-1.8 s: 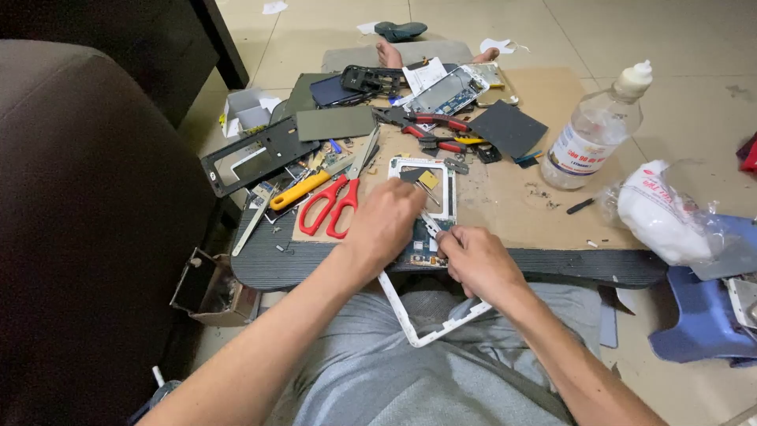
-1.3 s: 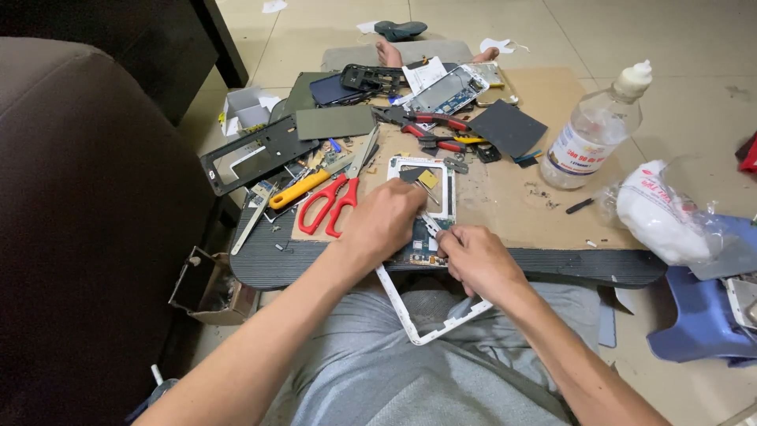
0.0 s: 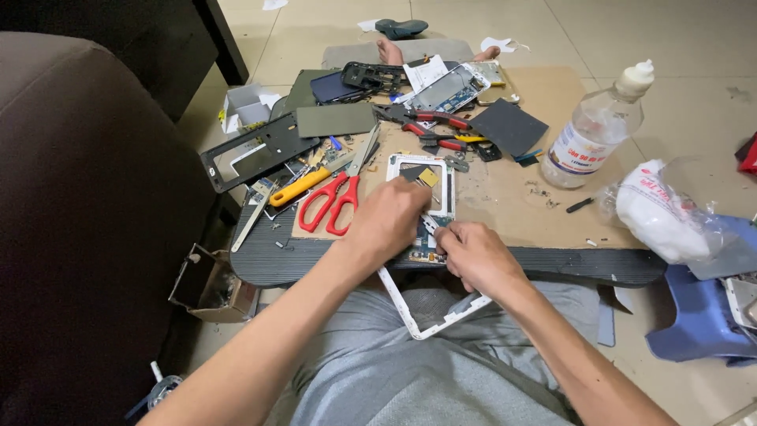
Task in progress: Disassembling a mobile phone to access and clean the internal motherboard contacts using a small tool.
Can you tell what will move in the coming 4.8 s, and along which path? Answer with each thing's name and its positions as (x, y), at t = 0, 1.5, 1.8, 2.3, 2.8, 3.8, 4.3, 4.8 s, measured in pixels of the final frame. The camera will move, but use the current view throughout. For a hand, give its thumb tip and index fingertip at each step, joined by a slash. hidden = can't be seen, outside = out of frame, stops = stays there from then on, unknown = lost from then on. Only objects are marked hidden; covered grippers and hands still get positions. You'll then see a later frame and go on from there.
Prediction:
left hand: (416, 204)/(421, 211) (408, 199)/(412, 204) (416, 208)/(421, 215) (404, 197)/(410, 204) (394, 188)/(399, 180) (399, 195)/(410, 192) (403, 201)/(410, 209) (404, 203)/(411, 211)

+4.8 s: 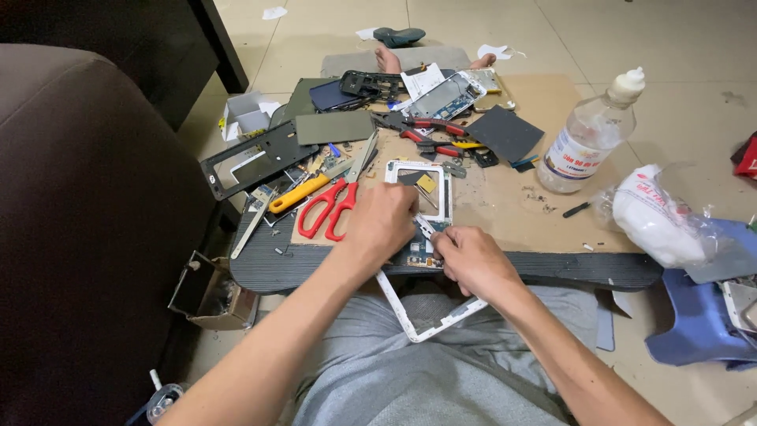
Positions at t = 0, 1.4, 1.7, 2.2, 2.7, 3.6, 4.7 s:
white plastic phone frame: (420, 275) (417, 272) (418, 263) (407, 242) (403, 240) (400, 231) (395, 235)
left hand: (402, 210)/(409, 218) (415, 223)/(423, 225) (411, 211)/(419, 213) (408, 198)/(413, 192) (409, 197)/(411, 192) (404, 197)/(410, 194) (410, 208)/(420, 208)
right hand: (441, 238)/(437, 262) (441, 239)/(437, 264) (443, 239)/(441, 261) (455, 227)/(446, 222) (451, 228)/(445, 224) (455, 236)/(444, 225) (456, 234)/(446, 223)

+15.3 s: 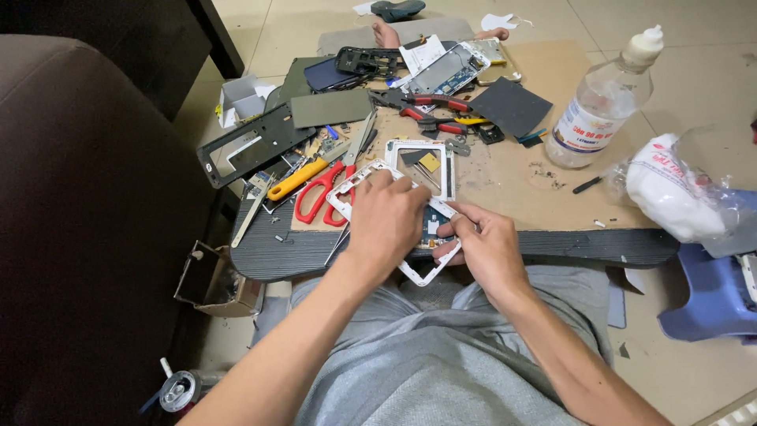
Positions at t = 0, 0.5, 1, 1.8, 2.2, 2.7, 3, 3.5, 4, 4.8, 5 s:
white plastic phone frame: (395, 221) (395, 221) (396, 221) (407, 232) stops
left hand: (421, 197)/(424, 198) (424, 200)/(430, 203) (427, 203)/(433, 205) (393, 183)/(394, 183) (395, 189)/(396, 188) (394, 187)/(397, 188) (396, 188)/(396, 189) (400, 192)/(402, 192) (374, 184)/(377, 185) (388, 181)/(389, 183) (379, 177)/(378, 179)

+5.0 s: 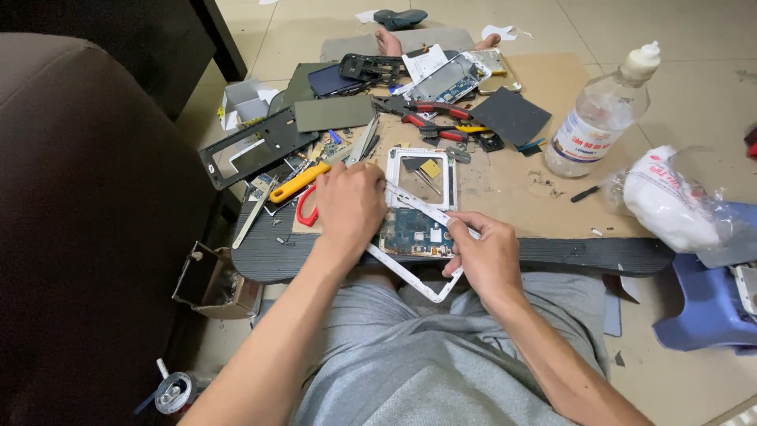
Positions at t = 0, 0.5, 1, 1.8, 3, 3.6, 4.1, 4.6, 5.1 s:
white plastic phone frame: (407, 238) (408, 239) (409, 238) (409, 239) (409, 238) (407, 237) (405, 230) (396, 216) (392, 215)
left hand: (381, 182)/(380, 184) (384, 183)/(385, 185) (381, 181)/(384, 186) (387, 186)/(387, 187) (389, 186)/(389, 188) (398, 191)/(399, 189) (420, 202)/(423, 200) stops

